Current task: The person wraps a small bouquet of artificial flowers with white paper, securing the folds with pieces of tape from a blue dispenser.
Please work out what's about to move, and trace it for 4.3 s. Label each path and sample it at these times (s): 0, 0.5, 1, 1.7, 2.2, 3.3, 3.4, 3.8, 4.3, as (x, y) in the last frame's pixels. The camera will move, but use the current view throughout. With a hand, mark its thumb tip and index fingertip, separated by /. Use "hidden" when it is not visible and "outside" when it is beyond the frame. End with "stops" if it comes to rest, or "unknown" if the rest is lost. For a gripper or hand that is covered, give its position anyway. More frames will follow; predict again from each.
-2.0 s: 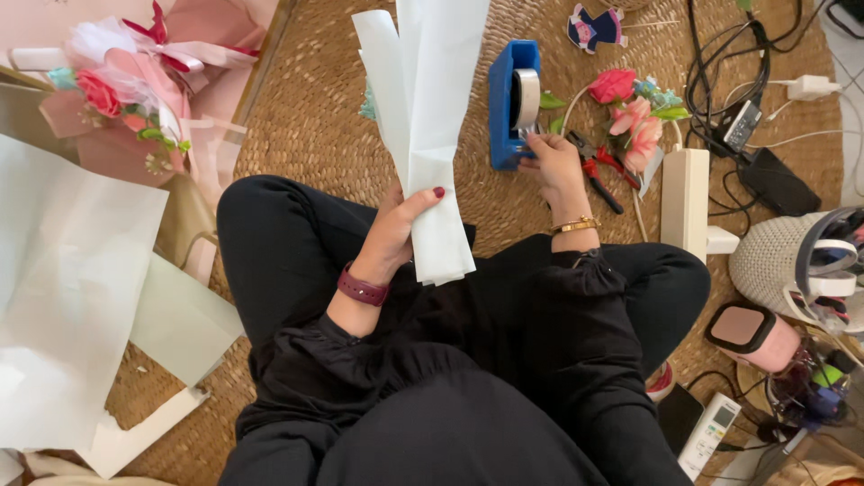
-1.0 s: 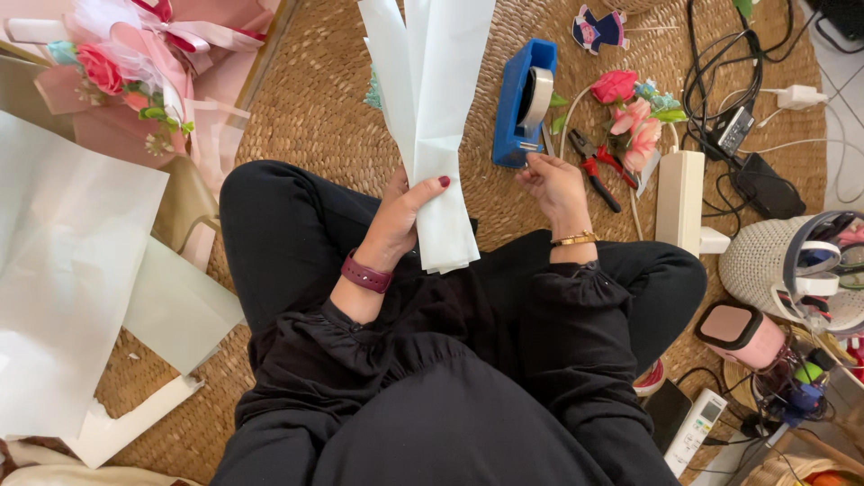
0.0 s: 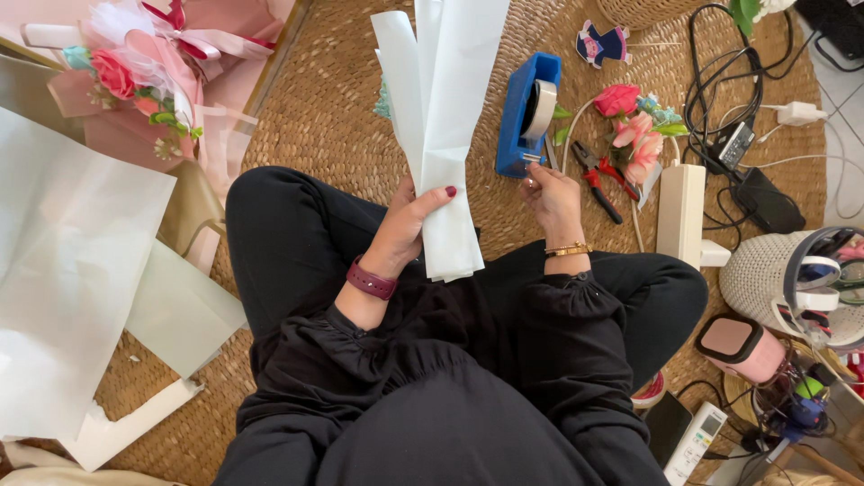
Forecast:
blue and white flower bouquet in white wrap: (408, 126) (408, 127) (402, 129) (450, 150) (462, 146) (470, 153) (466, 151) stops
folded white wrapping paper sheet: (447, 135) (448, 137) (447, 134) (481, 157) (509, 164) (532, 164) (532, 170) (510, 167) (524, 168)
left hand: (462, 190)/(441, 181) (462, 192)/(441, 182) (459, 194)/(444, 180) (489, 229)/(494, 217) (509, 235)/(485, 205) (511, 252)/(481, 209) (511, 252)/(486, 207) (514, 260)/(506, 216) (500, 262)/(481, 202)
right hand: (531, 162)/(531, 168) (529, 162)/(532, 169) (504, 177)/(508, 185) (518, 229)/(511, 200) (537, 221)/(551, 143) (519, 227)/(556, 146) (518, 229)/(553, 152) (528, 230)/(533, 220) (517, 224)/(536, 207)

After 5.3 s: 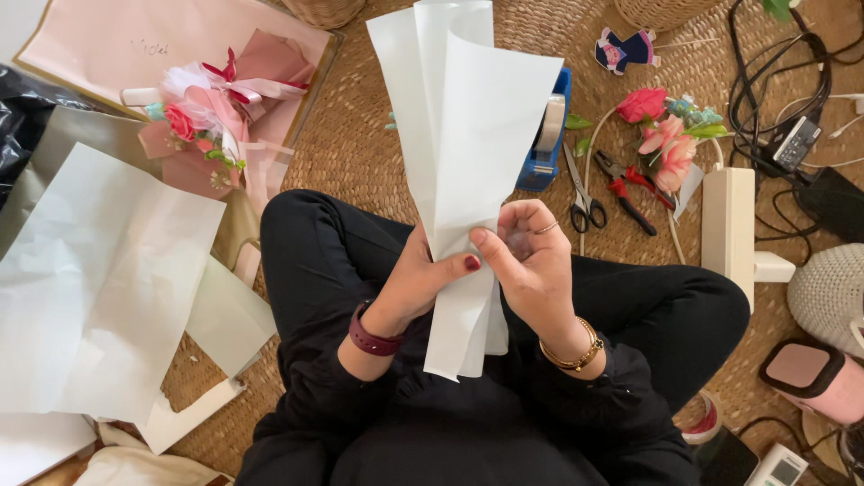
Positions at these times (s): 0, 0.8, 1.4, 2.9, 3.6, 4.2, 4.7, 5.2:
blue and white flower bouquet in white wrap: (421, 175) (415, 177) (468, 199) (408, 168) (397, 184) (454, 194) (425, 218) (393, 244)
folded white wrapping paper sheet: (477, 189) (462, 192) (422, 192) (493, 166) (496, 156) (529, 128) (456, 156) (381, 141)
left hand: (481, 265)/(470, 214) (476, 254)/(465, 216) (467, 255)/(470, 227) (463, 233)/(426, 195) (455, 239)/(387, 202) (462, 284)/(423, 201) (463, 316)/(468, 229) (472, 298)/(456, 237)
right hand: (479, 240)/(500, 231) (479, 247)/(495, 246) (486, 250)/(484, 245) (473, 249)/(486, 225) (459, 277)/(460, 215) (448, 292)/(482, 214) (462, 328)/(470, 222) (560, 152)/(573, 151)

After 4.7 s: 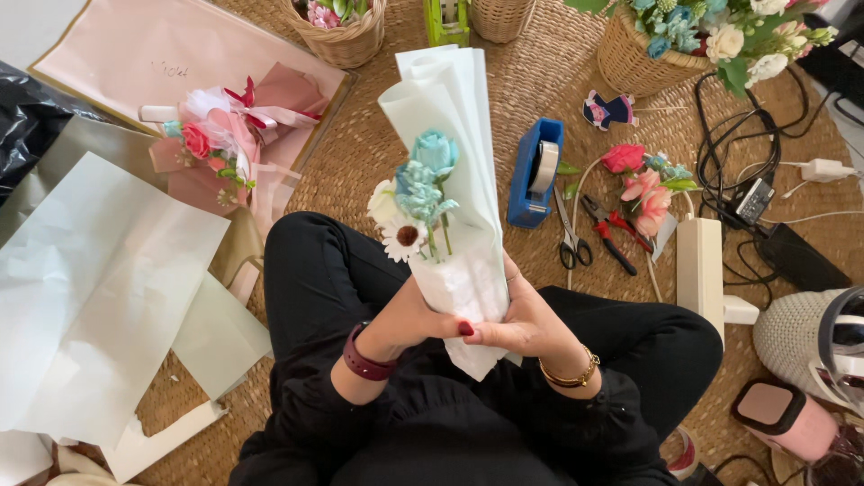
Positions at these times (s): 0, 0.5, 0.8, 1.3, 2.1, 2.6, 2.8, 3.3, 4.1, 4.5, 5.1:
blue and white flower bouquet in white wrap: (440, 236) (405, 260) (425, 258) (487, 202) (490, 192) (491, 192) (492, 192) (493, 193) (492, 193) (483, 186) (427, 160)
folded white wrapping paper sheet: (473, 182) (401, 165) (426, 147) (500, 173) (511, 169) (513, 169) (513, 169) (513, 169) (515, 171) (508, 160) (465, 127)
left hand: (474, 327)/(477, 250) (476, 316)/(463, 258) (472, 310)/(452, 248) (517, 219)/(510, 214) (502, 203)/(511, 208) (506, 203)/(514, 208) (503, 205)/(513, 210) (504, 205)/(515, 210) (503, 206)/(512, 211) (494, 202)/(507, 204) (450, 216)/(463, 177)
right hand: (470, 341)/(479, 244) (556, 189)/(566, 190) (541, 190)/(547, 206) (537, 188)/(540, 198) (541, 203)/(538, 210) (537, 214)/(538, 217) (538, 221)/(540, 222) (533, 215)/(535, 225) (540, 207)/(537, 217) (535, 209)/(535, 215) (541, 214)/(538, 226)

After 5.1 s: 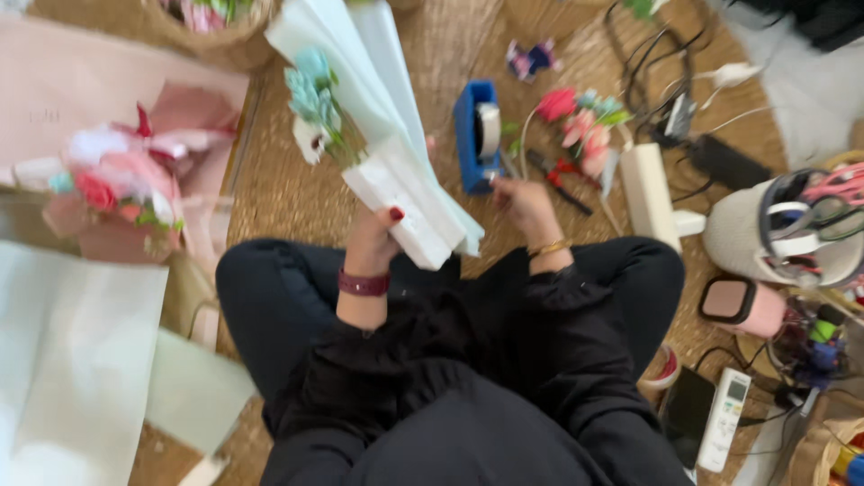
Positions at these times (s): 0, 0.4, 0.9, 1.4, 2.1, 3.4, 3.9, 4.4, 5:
blue and white flower bouquet in white wrap: (367, 159) (354, 171) (355, 171) (356, 171) (367, 187) (477, 338) (498, 374) (481, 318) (449, 288)
folded white wrapping paper sheet: (398, 115) (387, 126) (388, 129) (388, 129) (427, 135) (523, 267) (553, 272) (506, 220) (449, 186)
left hand: (407, 212)/(409, 167) (411, 230)/(385, 166) (411, 232)/(385, 170) (408, 234)/(386, 175) (410, 272)/(427, 207) (453, 349)/(411, 295) (502, 397)/(453, 343) (498, 386)/(417, 304) (462, 400)/(403, 285)
right hand: (493, 181)/(493, 194) (489, 183)/(491, 188) (486, 184)/(488, 189) (482, 184)/(486, 189) (498, 203)/(488, 177) (588, 326)/(613, 222) (562, 301)/(522, 233) (523, 323)/(503, 270) (473, 333)/(518, 223)

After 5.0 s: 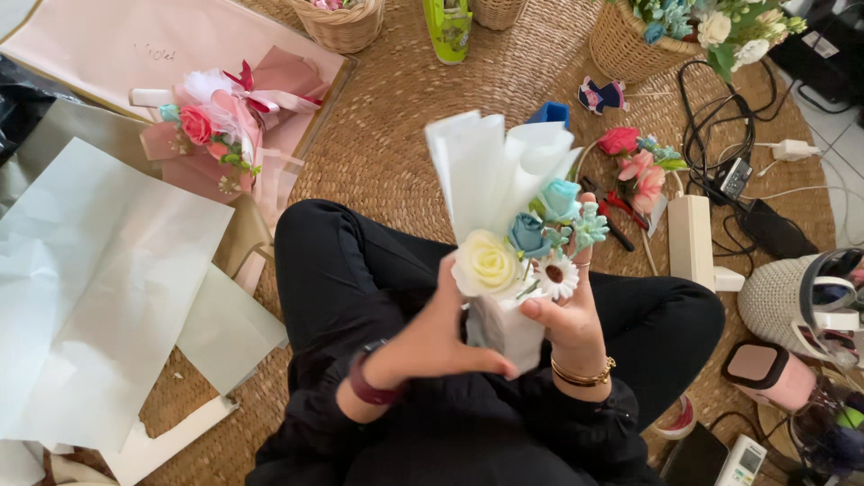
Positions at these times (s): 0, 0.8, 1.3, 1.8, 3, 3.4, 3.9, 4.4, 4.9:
blue and white flower bouquet in white wrap: (513, 263) (510, 250) (517, 258) (522, 314) (422, 200) (421, 206) (429, 199) (422, 201) (426, 206)
folded white wrapping paper sheet: (537, 169) (537, 167) (552, 178) (564, 244) (479, 165) (487, 179) (523, 176) (477, 177) (506, 195)
piece of clear tape: hidden hidden hidden hidden (520, 255) (538, 253) hidden hidden hidden
left hand: (510, 362)/(473, 250) (467, 238)/(482, 211) (518, 339)/(497, 231) (501, 393)/(495, 276) (474, 272)/(453, 235) (466, 276)/(449, 231) (464, 276)/(437, 229) (454, 280)/(425, 225) (471, 274)/(430, 207)
right hand: (524, 312)/(588, 221) (524, 293)/(605, 221) (527, 306)/(628, 223) (555, 269)/(626, 219) (471, 312)/(549, 272) (513, 301)/(569, 252) (476, 292)/(519, 259) (480, 273)/(496, 241) (506, 268)/(591, 205)

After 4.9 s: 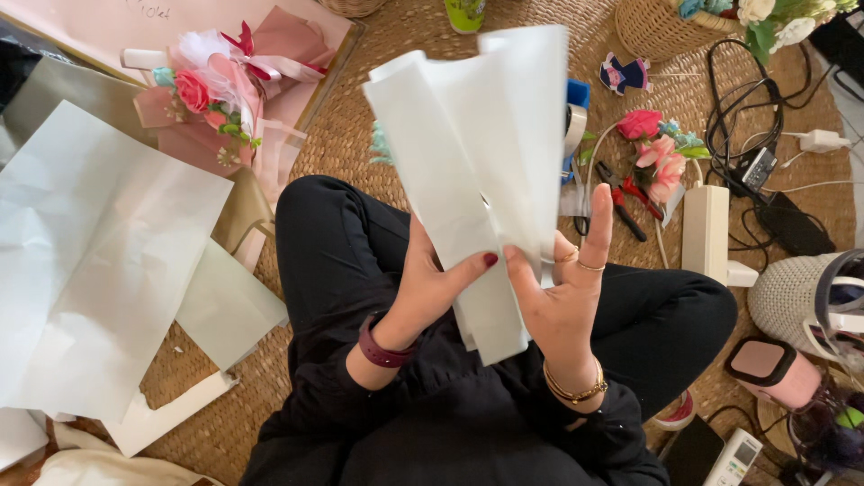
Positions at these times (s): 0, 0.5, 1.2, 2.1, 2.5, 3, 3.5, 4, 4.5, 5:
blue and white flower bouquet in white wrap: (435, 196) (461, 237) (424, 195) (465, 143) (484, 157) (507, 111) (507, 111) (507, 111) (507, 111) (478, 155)
folded white wrapping paper sheet: (520, 182) (548, 199) (534, 177) (555, 131) (564, 149) (534, 141) (524, 129) (512, 138) (517, 161) (518, 150)
piece of clear tape: hidden hidden hidden hidden (609, 164) (564, 167) (628, 175) (610, 172) (588, 167) hidden
left hand: (478, 265)/(437, 192) (468, 294)/(500, 258) (489, 244)/(410, 205) (497, 161)/(465, 157) (504, 182)/(466, 177) (557, 188)/(542, 178) (542, 173)/(542, 167) (543, 166)/(533, 160) (537, 156)/(524, 148) (502, 194)/(467, 189)
right hand: (516, 260)/(612, 198) (532, 263)/(605, 185) (514, 243)/(562, 208) (571, 210)/(643, 186) (577, 204)/(635, 170) (548, 202)/(602, 172) (541, 216)/(665, 182) (531, 229)/(645, 176) (538, 219)/(627, 167) (532, 170)/(583, 134)

